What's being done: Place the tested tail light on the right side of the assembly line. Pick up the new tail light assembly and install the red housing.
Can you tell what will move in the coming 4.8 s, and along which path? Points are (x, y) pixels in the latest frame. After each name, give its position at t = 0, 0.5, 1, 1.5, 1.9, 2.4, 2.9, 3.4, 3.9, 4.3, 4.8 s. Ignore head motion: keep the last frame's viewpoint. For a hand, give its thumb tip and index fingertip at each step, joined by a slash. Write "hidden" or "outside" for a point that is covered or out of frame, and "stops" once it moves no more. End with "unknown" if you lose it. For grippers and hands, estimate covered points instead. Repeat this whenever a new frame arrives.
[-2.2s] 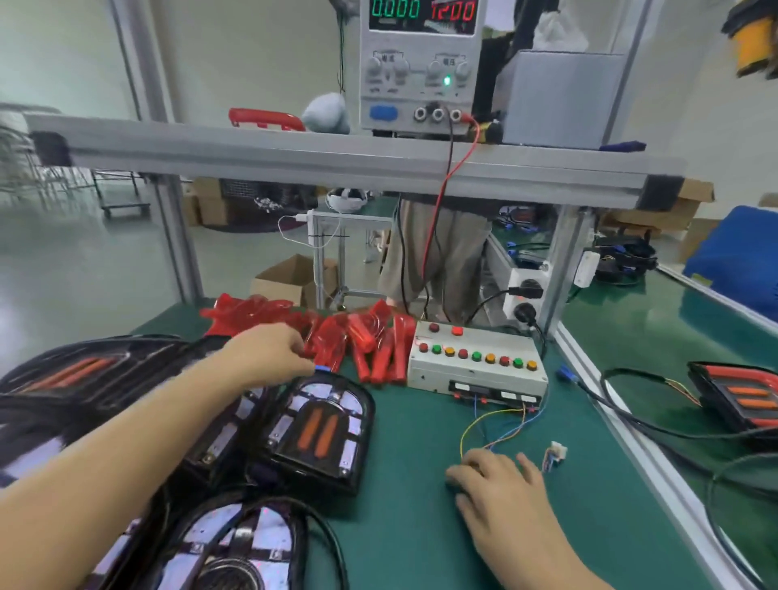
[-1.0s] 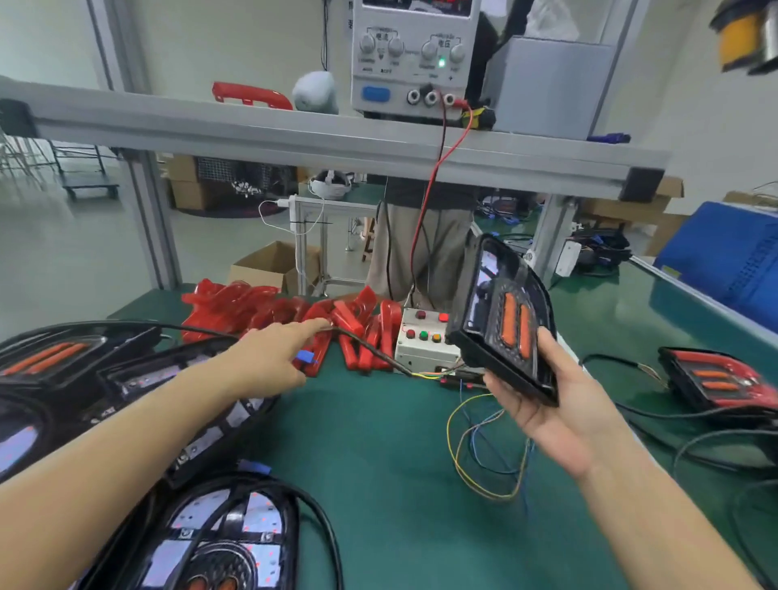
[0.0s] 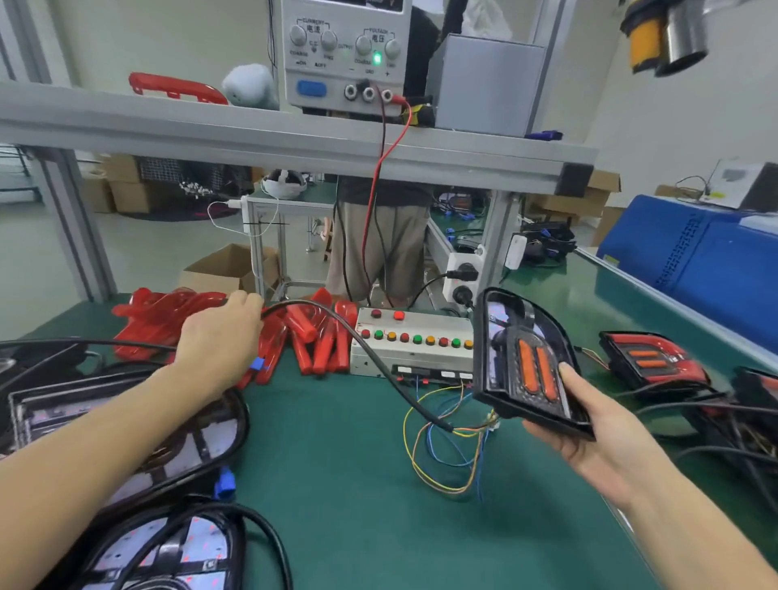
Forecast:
black tail light assembly with cable: (530, 362) (505, 398) (529, 411) (508, 431) (503, 434) (507, 426) (513, 435) (513, 435) (513, 435) (514, 431) (512, 394)
curved red plastic housing piece: hidden hidden hidden hidden hidden hidden (282, 332) (393, 326) (555, 352) (549, 373) (463, 376)
left hand: (259, 314)/(250, 310) (322, 324)/(341, 321) (255, 402)/(247, 425) (255, 390)/(265, 409) (299, 344)/(315, 350) (318, 322)/(306, 341) (286, 345)/(279, 358) (398, 346)/(383, 368) (496, 347)/(488, 365) (483, 384)/(485, 387) (450, 324)/(477, 347)
right hand: (552, 366)/(531, 376) (526, 399)/(505, 409) (549, 410)/(531, 416) (524, 433)/(503, 455) (529, 429)/(532, 441) (522, 415)/(548, 395) (519, 397)/(537, 379) (466, 372)/(459, 361) (554, 368)/(539, 379) (544, 400)/(538, 386) (457, 453)/(473, 404)

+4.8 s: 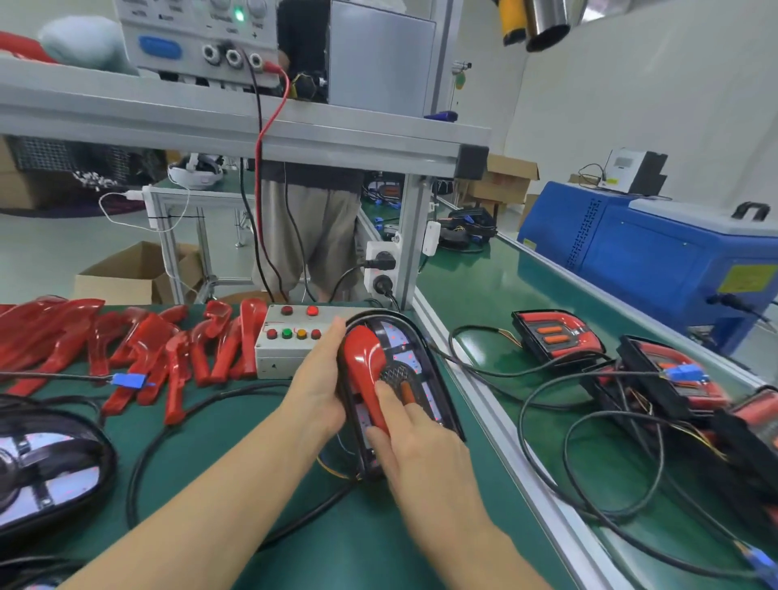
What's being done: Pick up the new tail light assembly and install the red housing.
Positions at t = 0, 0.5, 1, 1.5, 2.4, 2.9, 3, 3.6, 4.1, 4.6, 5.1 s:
black tail light assembly with cable: (401, 387) (399, 385) (392, 375) (398, 380) hidden hidden hidden (405, 427) (412, 433) (414, 430) (409, 435)
curved red plastic housing piece: (365, 371) (369, 372) (357, 371) (356, 375) hidden hidden hidden (374, 421) (376, 430) (381, 419) (373, 427)
curved red plastic housing piece: hidden hidden hidden hidden hidden hidden hidden (259, 277) (416, 357) (448, 409) (437, 410)
left hand: (351, 316)/(383, 338) (384, 346)/(372, 319) (363, 325)/(357, 317) (363, 335)/(363, 328) unknown
right hand: (359, 453)/(375, 399) (356, 411)/(373, 359) (378, 430)/(370, 419) (365, 443)/(370, 428) unknown

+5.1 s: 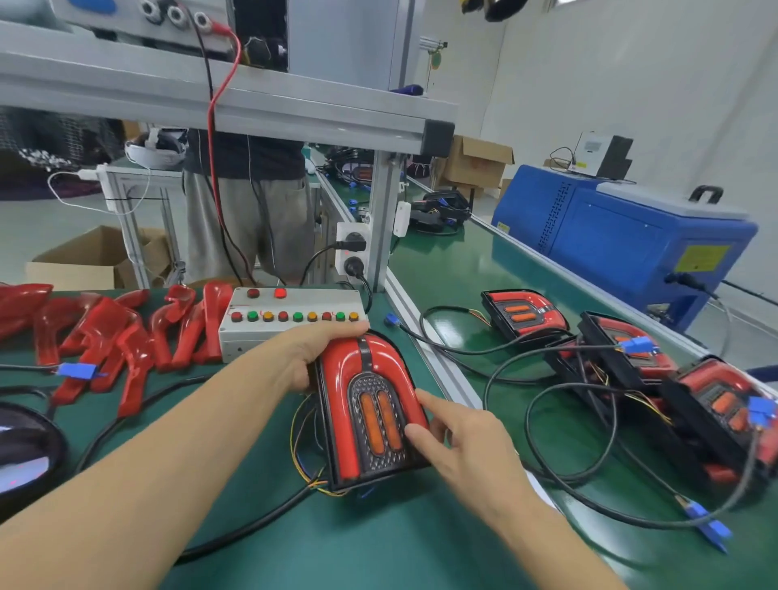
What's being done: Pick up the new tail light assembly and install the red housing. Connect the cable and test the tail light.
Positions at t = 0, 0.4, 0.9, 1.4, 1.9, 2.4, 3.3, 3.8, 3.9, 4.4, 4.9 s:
black tail light assembly with cable: (374, 411) (366, 414) (363, 413) (404, 379) (509, 289) (487, 283) (444, 383) (430, 387) (436, 386) (452, 379) (452, 379)
curved red plastic housing piece: (339, 405) (324, 409) (324, 410) (371, 351) (496, 252) (473, 246) (418, 367) (402, 375) (409, 373) (424, 369) (424, 369)
curved red plastic housing piece: (404, 387) (402, 386) (399, 389) (435, 372) (511, 289) (498, 285) (476, 377) (463, 380) (469, 381) stops
left hand: (378, 332)/(365, 349) (362, 339)/(357, 341) (371, 348)/(372, 345) (375, 303)/(378, 295) (204, 398)/(203, 399) (185, 369)/(187, 380) (214, 298)/(228, 297) (307, 286)/(330, 272) (312, 280)/(331, 271) (365, 301)/(379, 294) (393, 411)/(366, 411)
right hand: (405, 422)/(406, 392) (395, 419)/(395, 391) (391, 433)/(393, 406) (448, 391)/(381, 361) (596, 279)/(516, 240) (581, 260)/(499, 227) (474, 350)/(455, 363) (462, 353)/(474, 392) (473, 352)/(491, 361) (520, 287)/(502, 283) (522, 312)/(503, 312)

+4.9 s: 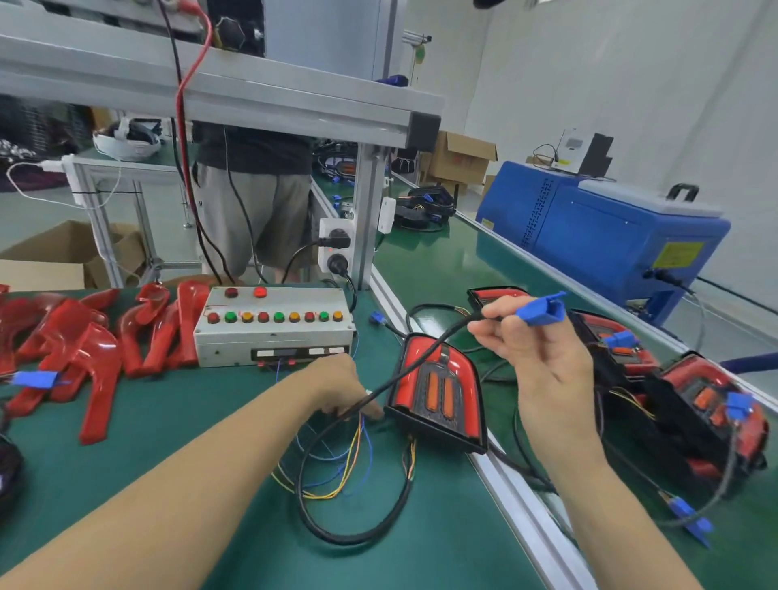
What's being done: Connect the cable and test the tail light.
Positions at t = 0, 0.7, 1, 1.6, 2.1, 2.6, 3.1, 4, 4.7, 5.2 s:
black tail light assembly with cable: (439, 392) (439, 392) (439, 392) (439, 392) (439, 392) (439, 389) (442, 389) (426, 383) (431, 359) (417, 380)
curved red plastic housing piece: (412, 370) hidden hidden hidden hidden (411, 370) (410, 370) (395, 366) (393, 347) (388, 366)
curved red plastic housing piece: (469, 387) (469, 387) (469, 387) (469, 387) (469, 387) (469, 378) (475, 374) (463, 376) (470, 345) (453, 368)
white test connector with coloured wires: (367, 399) (338, 359) (323, 355) (320, 358) (309, 368) (286, 395) (286, 385) (266, 388) (318, 425) (322, 434)
left hand: (379, 413)/(351, 415) (342, 377)/(360, 363) (323, 368)/(338, 349) (307, 365)/(324, 371) (309, 370)/(326, 350) (285, 401)/(302, 390) (281, 390)/(300, 378) (260, 397)/(279, 379) (319, 425)/(337, 420) (201, 341)/(213, 296)
right hand: (512, 313)/(493, 312) (389, 365)/(379, 352) (365, 356)/(358, 350) (358, 353)/(345, 352) (340, 358)/(323, 363) (455, 382)/(480, 404) (428, 378)/(480, 383) (409, 391)/(454, 411) (441, 372)/(431, 361) (445, 373)/(421, 379)

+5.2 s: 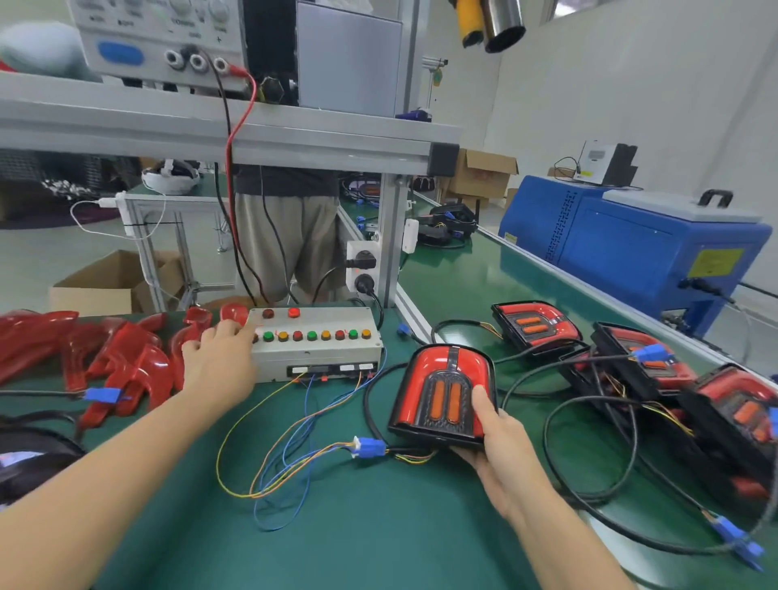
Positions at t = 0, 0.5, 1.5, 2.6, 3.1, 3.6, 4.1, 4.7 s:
white test connector with coloured wires: (356, 448) (356, 448) (356, 448) (356, 448) (356, 448) (356, 448) (352, 430) (305, 368)
left hand: (242, 360)/(252, 318) (240, 356)/(256, 326) (380, 368)/(346, 323) (378, 372)/(353, 326) (349, 366)/(357, 326) (368, 365)/(360, 321) (357, 428)/(362, 414) (306, 376)/(307, 368)
right hand: (472, 388)/(448, 394) (501, 397)/(469, 393) (497, 403)/(461, 400) (501, 403)/(463, 393) (503, 403)/(463, 393) (498, 401)/(461, 394) (450, 382)/(466, 349) (381, 414)/(395, 421)

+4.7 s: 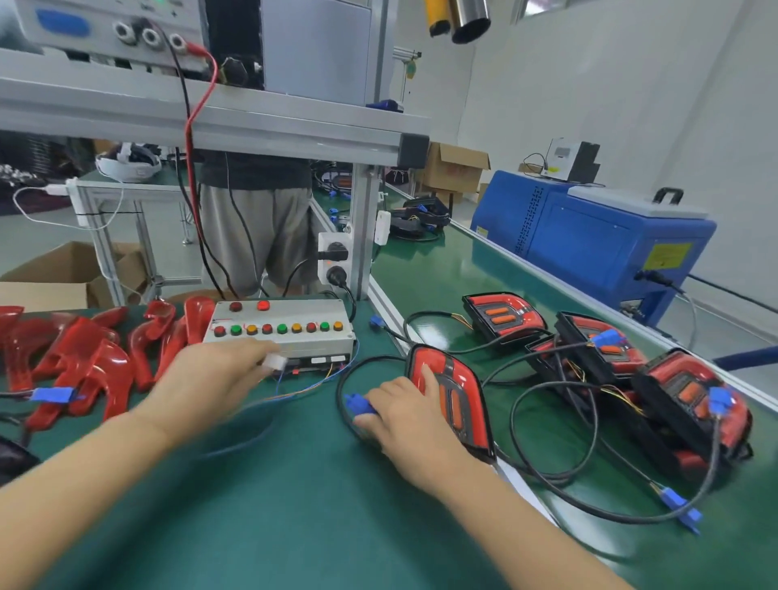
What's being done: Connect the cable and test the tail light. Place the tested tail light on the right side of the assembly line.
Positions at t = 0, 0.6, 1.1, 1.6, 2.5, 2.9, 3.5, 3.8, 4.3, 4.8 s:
black tail light assembly with cable: (452, 399) (441, 394) (429, 405) (421, 376) (517, 266) (513, 278) (506, 300) (365, 316) stops
curved red plastic housing piece: (419, 369) (417, 380) (395, 402) (381, 376) (494, 254) hidden hidden hidden hidden hidden
curved red plastic housing piece: (474, 399) (471, 389) (457, 384) (448, 357) (543, 266) (542, 279) (541, 302) hidden hidden hidden
white test connector with coloured wires: (275, 361) hidden hidden (319, 459) stops
black tail light assembly with cable: (12, 462) (12, 462) (12, 462) (12, 462) (12, 462) (12, 462) (12, 462) (12, 462) (12, 462) outside
left hand: (275, 369)/(277, 361) (395, 388)/(364, 385) (383, 404)/(377, 395) (393, 392)/(398, 371) (319, 339)/(310, 307) (75, 368)/(81, 326) (91, 373)/(105, 355) outside/(38, 329) outside outside
right hand: (353, 405)/(366, 411) (437, 395)/(474, 407) (430, 420)/(446, 391) (425, 399)/(473, 345) (517, 286)/(517, 292) unknown

